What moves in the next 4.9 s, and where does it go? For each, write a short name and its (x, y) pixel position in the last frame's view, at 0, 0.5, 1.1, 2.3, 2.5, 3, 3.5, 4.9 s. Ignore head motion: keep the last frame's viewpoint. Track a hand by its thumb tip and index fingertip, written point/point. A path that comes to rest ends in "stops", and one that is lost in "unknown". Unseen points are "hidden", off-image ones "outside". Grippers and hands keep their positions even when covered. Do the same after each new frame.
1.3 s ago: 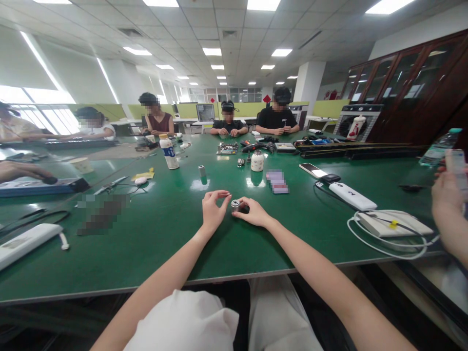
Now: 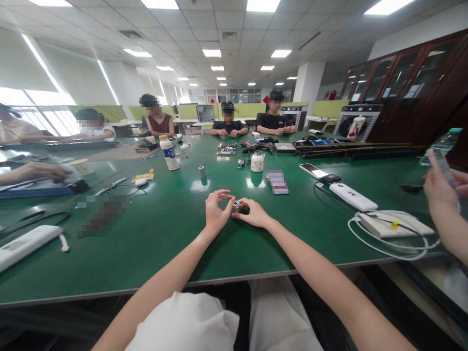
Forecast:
left hand: (231, 199)/(228, 193) (226, 207)/(226, 200) (234, 200)/(234, 195) (232, 198)/(229, 190) (236, 202)/(233, 192) (236, 202)/(233, 191) (228, 203)/(225, 196) (231, 198)/(227, 191)

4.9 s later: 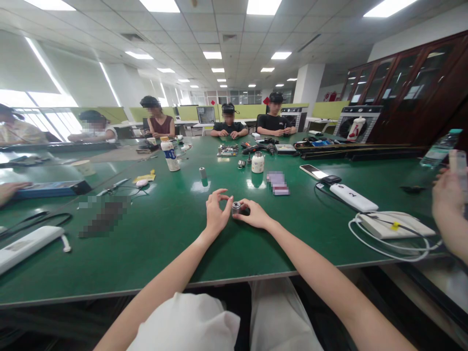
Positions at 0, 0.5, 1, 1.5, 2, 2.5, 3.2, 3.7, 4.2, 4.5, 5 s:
left hand: (232, 199)/(228, 192) (231, 199)/(228, 193) (228, 206)/(228, 202) (236, 203)/(234, 199) (233, 201)/(232, 195) (235, 203)/(232, 193) (232, 200)/(228, 194) (228, 209)/(227, 202) (235, 200)/(232, 196) (236, 204)/(235, 197) (234, 202)/(232, 192)
right hand: (232, 219)/(235, 208) (233, 219)/(235, 208) (233, 218)/(235, 208) (233, 218)/(235, 208) (233, 219)/(235, 208) (233, 218)/(235, 208) (233, 221)/(236, 198) (233, 217)/(236, 201) stops

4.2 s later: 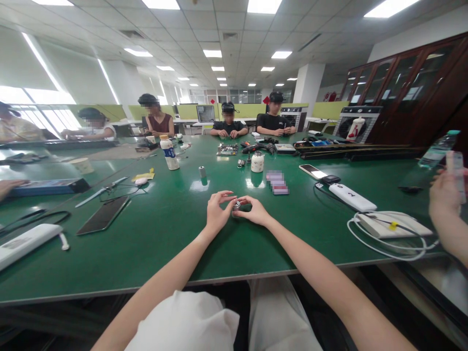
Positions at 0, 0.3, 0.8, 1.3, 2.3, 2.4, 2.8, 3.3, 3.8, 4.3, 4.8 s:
left hand: (235, 199)/(232, 195) (236, 202)/(235, 196) (235, 201)/(232, 191) (236, 203)/(233, 190) (229, 201)/(228, 197) (229, 205)/(228, 201) (230, 199)/(228, 193) (234, 201)/(236, 194) (236, 202)/(236, 193) (226, 207)/(225, 199) (233, 200)/(233, 197)

